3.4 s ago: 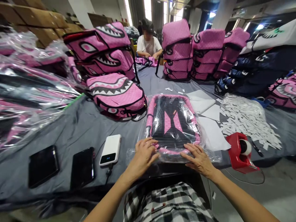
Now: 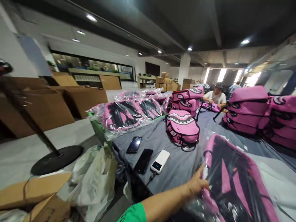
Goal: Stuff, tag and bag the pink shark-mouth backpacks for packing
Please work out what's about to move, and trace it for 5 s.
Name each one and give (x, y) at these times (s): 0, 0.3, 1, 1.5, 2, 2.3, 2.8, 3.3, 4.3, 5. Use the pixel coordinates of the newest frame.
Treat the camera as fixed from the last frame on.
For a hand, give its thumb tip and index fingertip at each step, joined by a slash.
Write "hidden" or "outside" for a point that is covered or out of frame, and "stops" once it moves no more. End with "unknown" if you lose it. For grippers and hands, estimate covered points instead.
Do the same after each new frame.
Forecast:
pink shark-mouth backpack: (182, 127) (182, 127) (182, 127) (182, 127) (187, 133) (210, 142) (224, 155) (209, 171) (206, 173) (206, 173)

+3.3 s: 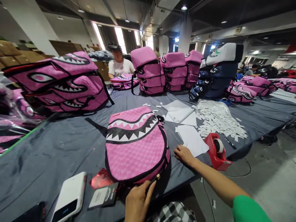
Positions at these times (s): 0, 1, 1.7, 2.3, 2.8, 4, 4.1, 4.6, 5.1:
white tissue paper sheet: (192, 140) (193, 139) (195, 144) (180, 178) (150, 195) (166, 190) (166, 190) (165, 180) (160, 182)
left hand: (152, 181)/(151, 183) (156, 191)/(160, 185) (162, 199)/(166, 187) (175, 201)/(178, 206) (135, 191)/(135, 199) (151, 197)/(155, 193) (151, 197)/(155, 193) (149, 196)/(156, 188) (150, 196)/(153, 192)
right hand: (176, 152)/(176, 151) (188, 148)/(189, 148) (203, 136)/(203, 140) (176, 204)/(170, 187) (162, 185)/(158, 184) (179, 183)/(179, 184) (179, 182)/(180, 184) (170, 158)/(171, 159) (169, 177)/(163, 173)

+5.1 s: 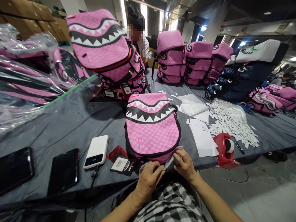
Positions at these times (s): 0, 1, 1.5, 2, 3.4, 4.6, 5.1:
pink shark-mouth backpack: (152, 127) (154, 132) (155, 121) (158, 116) (159, 125) (158, 127) (159, 128)
white tissue paper sheet: (169, 162) (165, 172) (161, 144) (166, 125) (166, 154) (168, 163) (168, 166)
bunch of backpack hang tags: (120, 161) (120, 161) (119, 172) hidden (124, 168) stops
left hand: (161, 169)/(163, 167) (159, 178)/(159, 173) (156, 143)/(151, 141) (159, 125)/(158, 122) (158, 161)/(156, 161) (162, 166)/(163, 163) (160, 167)/(163, 168)
right hand: (177, 160)/(173, 155) (176, 163)/(174, 165) (176, 134)/(181, 133) (184, 119)/(185, 121) (178, 146)/(173, 148) (175, 155)/(174, 156) (175, 159)/(176, 159)

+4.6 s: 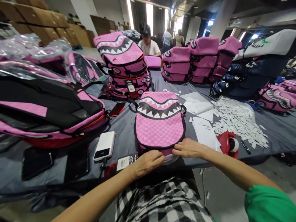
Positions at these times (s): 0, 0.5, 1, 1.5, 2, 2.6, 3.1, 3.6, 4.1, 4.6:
white tissue paper sheet: (169, 159) (169, 161) (165, 163) (166, 163) (173, 156) (175, 157) (162, 161) (162, 160) (176, 160) (180, 156)
left hand: (163, 161)/(164, 159) (161, 162)/(164, 163) (151, 171)/(158, 169) (151, 169)/(155, 166) (168, 159)/(169, 158) (172, 163)/(169, 169) (149, 159)/(154, 158) (147, 157)/(150, 157) (177, 149)/(179, 151) (185, 150)/(180, 160)
right hand: (176, 151)/(175, 152) (176, 155)/(177, 155) (182, 155)/(180, 157) (180, 150)/(181, 153) (182, 148)/(180, 152) (182, 148)/(183, 149) (171, 162)/(173, 160) (173, 160)/(176, 160) (180, 154)/(178, 154) (180, 151)/(178, 149)

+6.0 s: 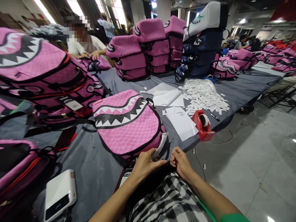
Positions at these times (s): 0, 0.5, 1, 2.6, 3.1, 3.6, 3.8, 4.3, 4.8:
pink shark-mouth backpack: (129, 125) (129, 125) (129, 125) (136, 127) (152, 126) (125, 140) (123, 140) (123, 134) (123, 137)
white tissue paper sheet: (160, 147) (159, 146) (160, 146) hidden (153, 153) (133, 189) (131, 185) (125, 178) (125, 178)
bunch of backpack hang tags: (125, 179) (125, 179) (125, 179) (111, 198) (124, 187) (145, 169) (152, 170) (152, 170) (148, 178)
left hand: (166, 160)/(161, 155) (160, 152)/(159, 156) (159, 153)/(161, 152) (115, 141)/(112, 140) (127, 157)/(138, 156) (108, 185)/(105, 174) (139, 180)/(133, 170) (128, 164)/(127, 148) (176, 152)/(174, 137)
right hand: (174, 149)/(175, 154) (159, 154)/(160, 156) (158, 154)/(159, 155) unknown

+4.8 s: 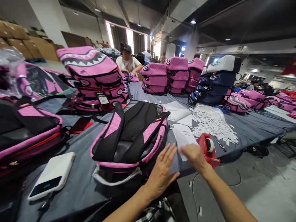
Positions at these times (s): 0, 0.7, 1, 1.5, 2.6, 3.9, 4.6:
white tissue paper sheet: (186, 140) (181, 191) (178, 194) (162, 178) (145, 174) (164, 173) (160, 178)
bunch of backpack hang tags: (148, 176) (138, 189) (148, 185) (137, 216) (139, 194) hidden (129, 195)
left hand: (175, 169)/(177, 151) (147, 184)/(149, 181) (155, 167)/(155, 165) (149, 180)/(151, 185) (142, 164)/(142, 166) (139, 170)/(140, 173) (143, 179)/(145, 177)
right hand: (182, 148)/(180, 151) (175, 173)/(173, 176) (172, 178)/(171, 183) (148, 167)/(155, 170) (148, 159)/(148, 160) (145, 165)/(143, 168) (143, 163)/(145, 168)

